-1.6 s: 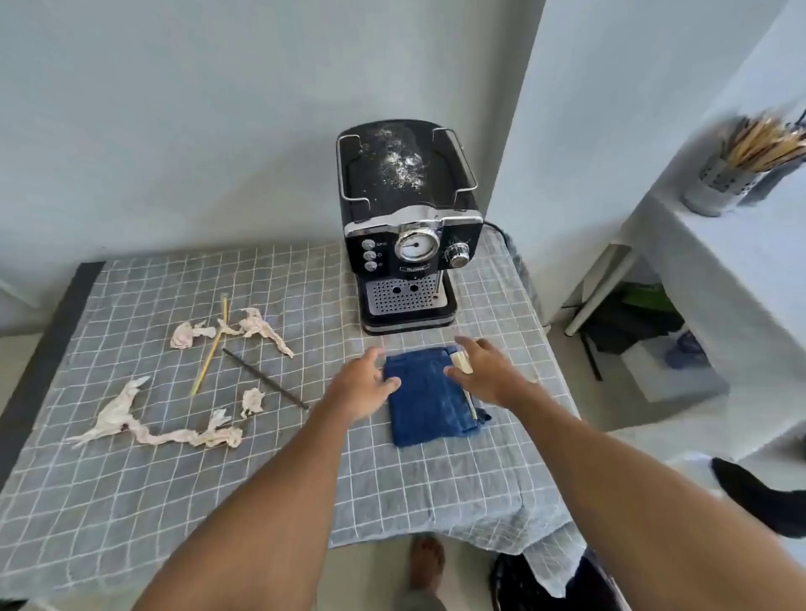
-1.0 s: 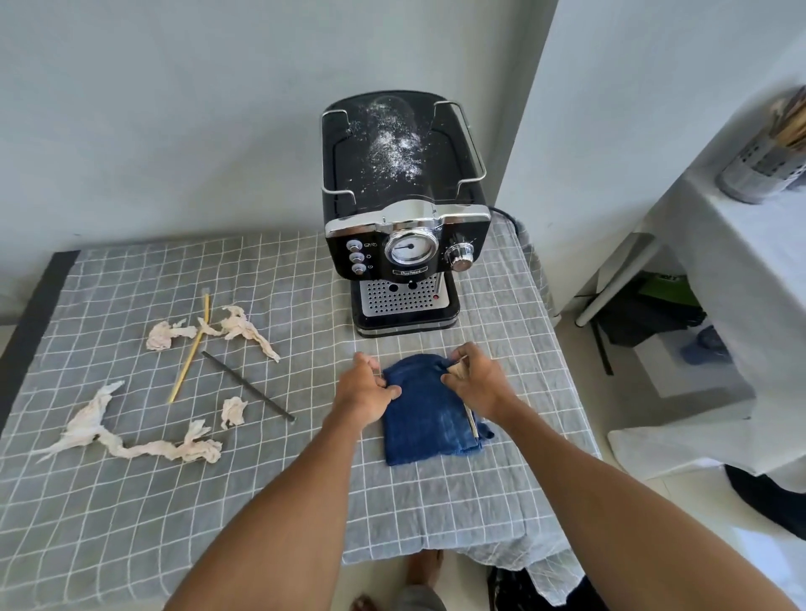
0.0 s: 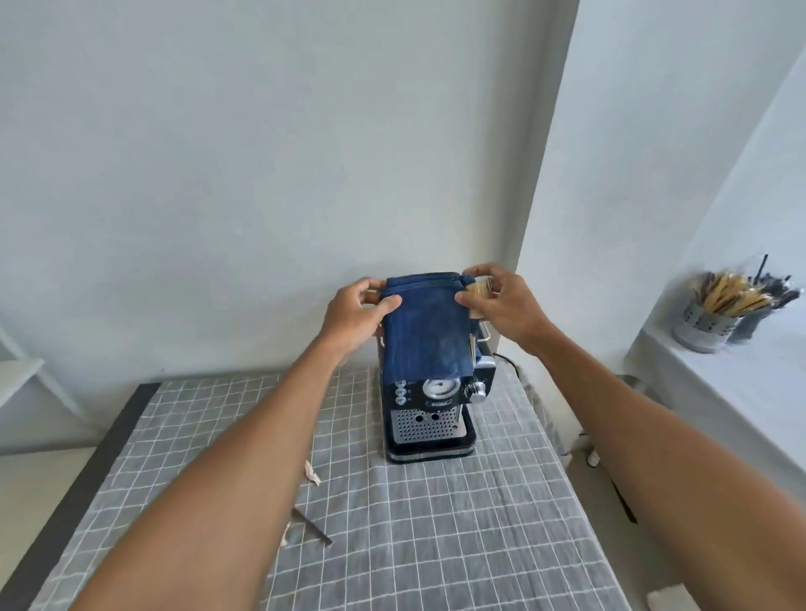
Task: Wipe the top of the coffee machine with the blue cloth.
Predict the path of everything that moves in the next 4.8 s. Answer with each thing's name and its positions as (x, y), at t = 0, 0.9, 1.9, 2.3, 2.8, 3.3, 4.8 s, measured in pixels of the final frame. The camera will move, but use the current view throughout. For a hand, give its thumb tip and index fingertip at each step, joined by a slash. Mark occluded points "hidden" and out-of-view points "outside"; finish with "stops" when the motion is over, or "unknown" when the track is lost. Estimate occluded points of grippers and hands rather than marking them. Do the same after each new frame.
blue cloth: (427, 328) (412, 316) (418, 313) (415, 306) (411, 320) (409, 308) (404, 299)
left hand: (399, 298)/(392, 291) (381, 295)/(380, 286) stops
right hand: (459, 295)/(465, 279) (402, 309)/(410, 286) (399, 304)/(404, 283) (411, 299)/(418, 279) (410, 317)/(406, 300) (405, 304)/(410, 283) (405, 305)/(408, 283)

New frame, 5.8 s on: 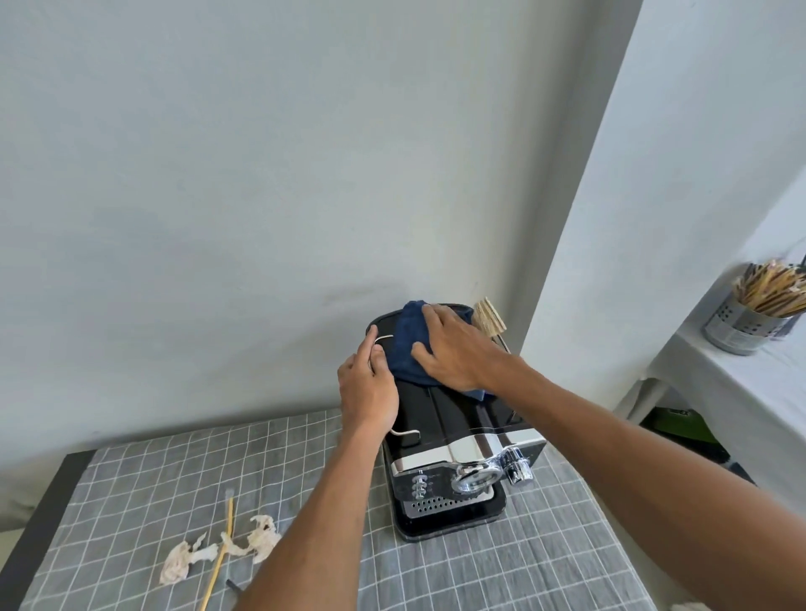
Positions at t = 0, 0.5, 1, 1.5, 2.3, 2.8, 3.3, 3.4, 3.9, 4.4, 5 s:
blue cloth: (418, 343) (409, 347) (426, 367) (415, 335) (445, 382) (439, 386) (434, 382) (436, 406) (425, 344) (424, 363) (427, 383)
left hand: (371, 346)/(371, 325) (368, 347)/(359, 331) (367, 345)/(364, 326) (369, 345)/(352, 324) (371, 346)/(352, 330) (370, 345)/(354, 327) (371, 344)/(357, 328) (372, 345)/(357, 329) (371, 346)/(348, 340) (371, 345)/(352, 341) (369, 344)/(365, 329)
right hand: (417, 343)/(430, 306) (413, 350)/(404, 317) (430, 386)/(432, 337) (410, 330)/(405, 302) (432, 394)/(468, 359) (433, 409)/(446, 364) (425, 401)/(424, 356) (437, 426)/(430, 381) (415, 336)/(411, 308) (417, 368)/(415, 334) (437, 403)/(428, 362)

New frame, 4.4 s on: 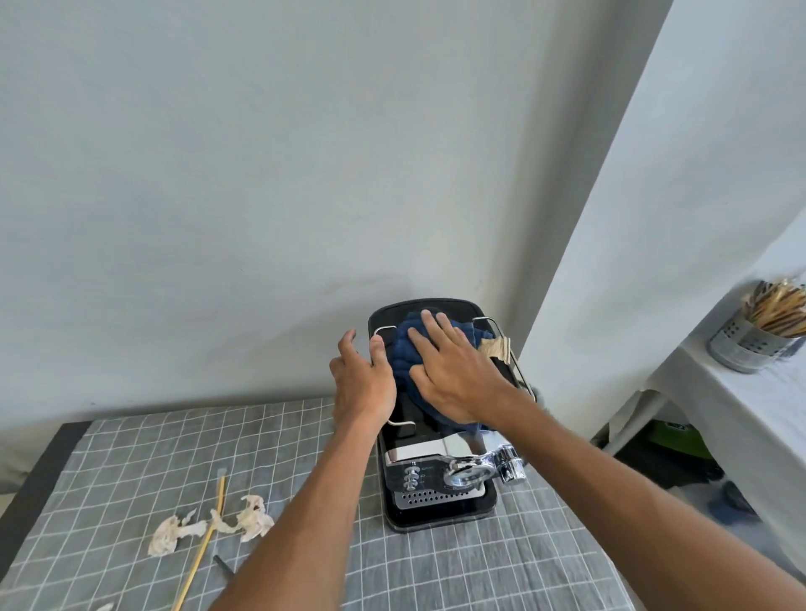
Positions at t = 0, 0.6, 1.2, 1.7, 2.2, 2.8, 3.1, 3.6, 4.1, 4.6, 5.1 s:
blue cloth: (423, 357) (425, 377) (418, 342) (432, 397) (416, 348) (416, 357) (421, 353) (434, 408) (418, 352) (429, 343) (435, 400)
left hand: (371, 335)/(352, 330) (370, 334)/(367, 319) (370, 335)/(362, 324) (374, 335)/(368, 324) (371, 334)/(361, 326) (372, 333)/(357, 325) (371, 334)/(362, 323) (375, 353)/(370, 342) (381, 350)/(380, 333) stops
right hand: (415, 361)/(416, 328) (433, 398)/(427, 356) (412, 335)/(414, 312) (431, 401)/(434, 358) (410, 339)/(411, 311) (420, 351)/(416, 313) (414, 340)/(406, 310) (436, 401)/(417, 360) (418, 335)/(415, 309) (422, 316)/(422, 306) (436, 389)/(431, 347)

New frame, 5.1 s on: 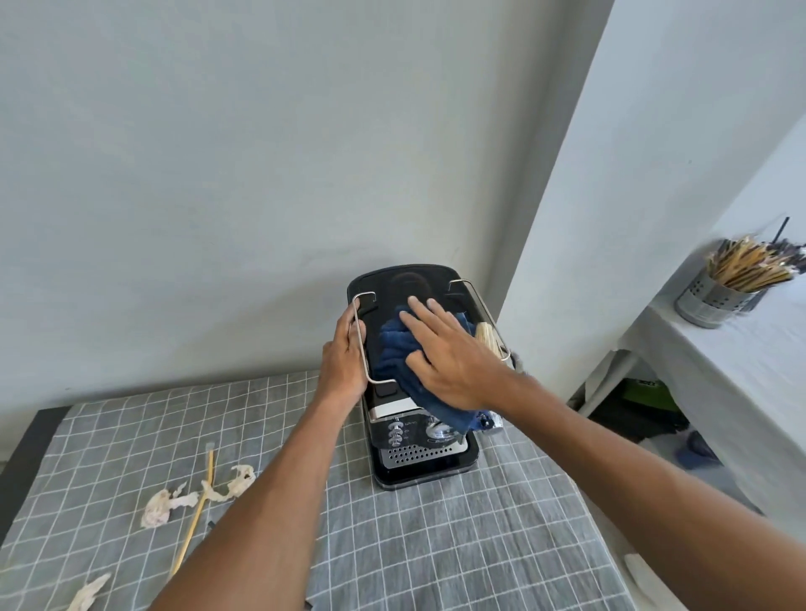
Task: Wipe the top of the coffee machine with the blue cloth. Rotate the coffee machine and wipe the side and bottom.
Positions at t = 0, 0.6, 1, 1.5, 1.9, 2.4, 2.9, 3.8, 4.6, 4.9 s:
blue cloth: (413, 362) (420, 372) (408, 346) (445, 432) (439, 555) (460, 574) stops
black coffee machine: (421, 375) (421, 375) (421, 375) (421, 375) (421, 375) (421, 375) (429, 384) (428, 378) (394, 377) (396, 379)
left hand: (355, 321)/(360, 301) (356, 319)/(360, 299) (355, 317)/(357, 299) (361, 411)/(381, 394) (360, 416)/(368, 382) (356, 388)/(346, 355) (381, 367)/(367, 319) (394, 343)/(377, 331) (368, 325)/(352, 309) (363, 321)/(332, 313)
right hand: (414, 351)/(408, 312) (421, 354)/(407, 322) (404, 329)/(399, 301) (455, 456)/(445, 416) (443, 590)/(445, 534) (460, 449)/(449, 431) (484, 321)/(488, 301) (473, 317)/(482, 326) (437, 345)/(454, 357) (453, 316)/(462, 313)

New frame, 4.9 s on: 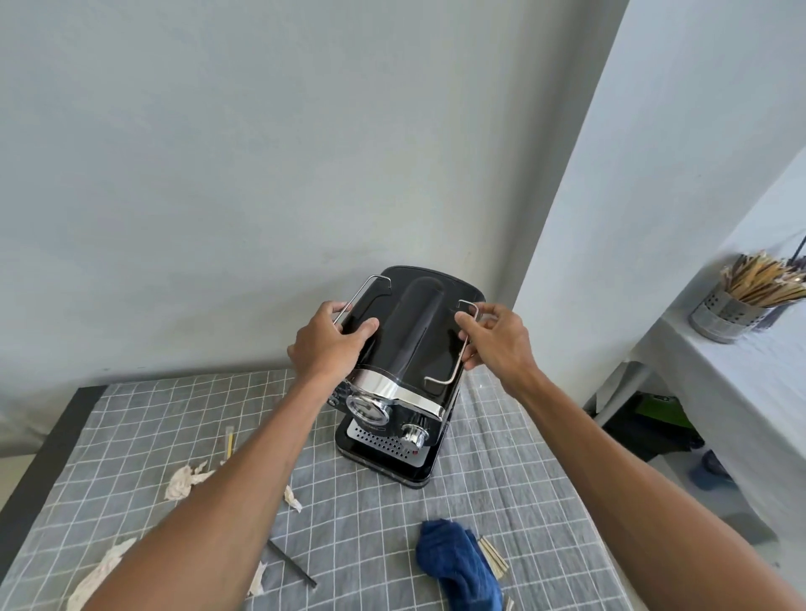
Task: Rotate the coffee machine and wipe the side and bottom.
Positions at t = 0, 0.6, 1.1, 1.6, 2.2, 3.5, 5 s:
blue cloth: (458, 564) (458, 564) (458, 564) (458, 564) (458, 564) (457, 384) (418, 389)
left hand: (374, 315)/(346, 307) (361, 320)/(346, 321) (359, 291)/(346, 288) (357, 302)/(338, 289) (398, 323)/(380, 302) stops
right hand: (459, 314)/(468, 311) (462, 300)/(465, 309) (456, 319)/(460, 329) (440, 328)/(446, 338) (433, 454)/(436, 456) (466, 373)/(497, 369) (405, 404)/(412, 385)

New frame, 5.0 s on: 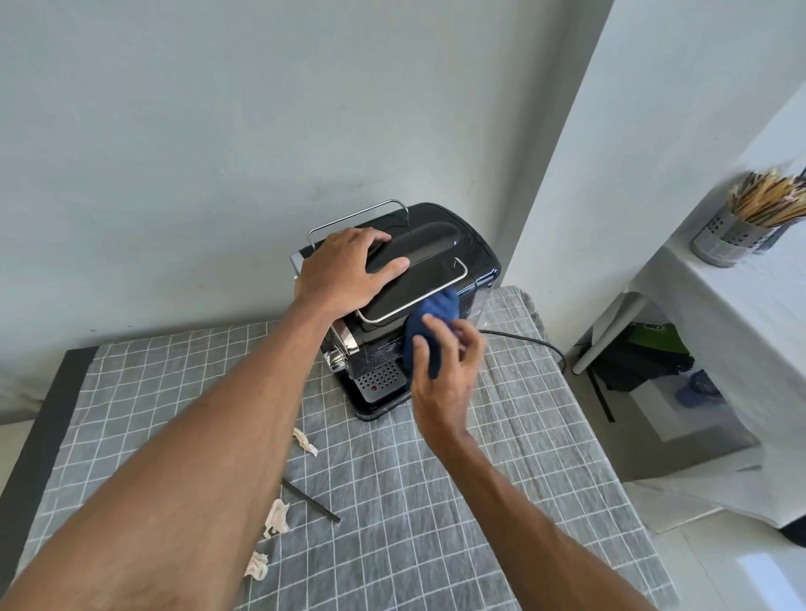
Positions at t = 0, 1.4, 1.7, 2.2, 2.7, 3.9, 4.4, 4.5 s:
blue cloth: (431, 325) (419, 340) (446, 331) (383, 360) (422, 374) (405, 397) (384, 399) (380, 402)
right hand: (420, 339)/(427, 320) (421, 342)/(431, 322) (452, 327)/(463, 308) (374, 358)/(371, 342) (427, 368)/(436, 352) (410, 399)/(404, 387) (376, 402)/(368, 378) (384, 406)/(377, 383)

